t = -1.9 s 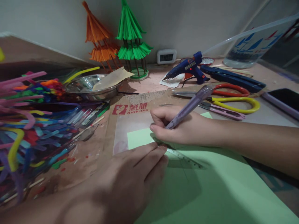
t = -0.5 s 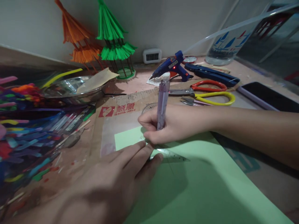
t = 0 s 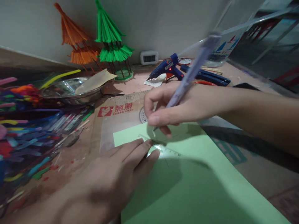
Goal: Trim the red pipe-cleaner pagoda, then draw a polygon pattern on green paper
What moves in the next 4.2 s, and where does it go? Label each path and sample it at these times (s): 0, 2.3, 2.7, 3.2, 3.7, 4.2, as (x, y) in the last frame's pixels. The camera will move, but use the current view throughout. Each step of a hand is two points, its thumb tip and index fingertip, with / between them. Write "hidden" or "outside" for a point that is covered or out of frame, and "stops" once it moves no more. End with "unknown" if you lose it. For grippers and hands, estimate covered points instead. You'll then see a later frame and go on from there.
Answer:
purple pen: (188, 80) (189, 119) (190, 118) (193, 119) (215, 123) (196, 114)
left hand: (151, 155)/(154, 154) (146, 167)/(154, 156) (137, 166)/(156, 157) unknown
right hand: (146, 128)/(158, 128) (161, 140)/(167, 141) (163, 141)/(170, 142) (169, 144)/(181, 147) (171, 152)/(177, 152) (169, 142)/(178, 141)

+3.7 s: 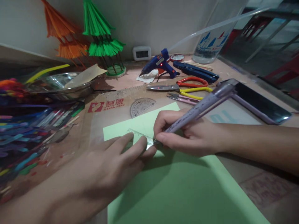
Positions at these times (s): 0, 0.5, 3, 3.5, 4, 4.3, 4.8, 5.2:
purple pen: (195, 113) (180, 106) (175, 110) (175, 109) (188, 92) (167, 99) (148, 101) (147, 101)
left hand: (127, 156)/(148, 154) (121, 160)/(157, 151) (118, 163)/(158, 148) (118, 162)/(157, 148) (117, 160)/(156, 147) (133, 159)/(154, 149) (142, 163)/(158, 148) (142, 161)/(159, 147)
right hand: (155, 142)/(161, 142) (154, 134)/(164, 133) (161, 138)/(176, 137) (161, 137)/(175, 136) (156, 121)/(163, 122) (141, 118)/(139, 120) (132, 121)/(135, 121) (131, 119)/(134, 121)

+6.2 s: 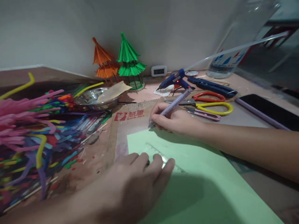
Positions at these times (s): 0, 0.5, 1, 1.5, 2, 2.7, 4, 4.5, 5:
purple pen: (171, 107) (187, 125) (204, 119) (211, 115) (193, 105) (205, 124) (175, 123) (175, 120) (175, 120)
clear triangle ruler: (161, 159) (155, 163) (153, 163) (162, 154) (153, 165) (135, 112) hidden hidden hidden
green paper sheet: (189, 174) (189, 174) (194, 176) (207, 177) (212, 170) (232, 164) (217, 167) (210, 165) (210, 165)
clear semicircular protractor: (159, 120) (159, 120) (159, 120) (159, 120) (159, 120) (159, 120) (165, 118) (166, 118) (167, 115)
left hand: (154, 174)/(167, 162) (148, 154)/(148, 133) (144, 148)/(148, 125) (155, 156)/(157, 135) (154, 168)/(150, 156) (133, 116)/(132, 112) (166, 116)/(159, 115) unknown
right hand: (150, 117)/(153, 120) (175, 127)/(177, 119) (188, 123)/(195, 115) (196, 119)/(201, 112) (184, 108)/(189, 102) (205, 122)/(199, 123) (170, 123)/(172, 117) (169, 121)/(171, 116) (170, 120)/(171, 116)

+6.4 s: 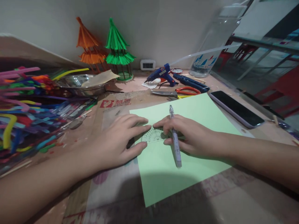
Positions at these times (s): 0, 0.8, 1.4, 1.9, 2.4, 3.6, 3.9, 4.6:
right hand: (164, 141)/(165, 138) (164, 138)/(166, 137) (164, 138)/(165, 138) (164, 137)/(165, 137) (164, 137)/(165, 138) (165, 137)/(165, 139) (167, 136)/(165, 138) (168, 136)/(167, 140)

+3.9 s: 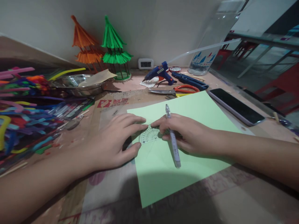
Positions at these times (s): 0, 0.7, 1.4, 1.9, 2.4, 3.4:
purple pen: (173, 136) (174, 137) (175, 138) (175, 137) (174, 136) (159, 105)
left hand: (139, 142)/(148, 129) (139, 143)/(148, 129) (137, 141)/(147, 130) (139, 142)/(146, 144) (137, 151)/(145, 145) (136, 148)/(140, 149)
right hand: (164, 135)/(163, 138) (166, 136)/(165, 140) (168, 135)/(164, 139) (164, 136)/(163, 140) (164, 137)/(162, 139) (126, 122)/(147, 124)

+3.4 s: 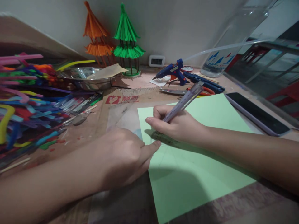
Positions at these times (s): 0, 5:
purple pen: (180, 106) (174, 104)

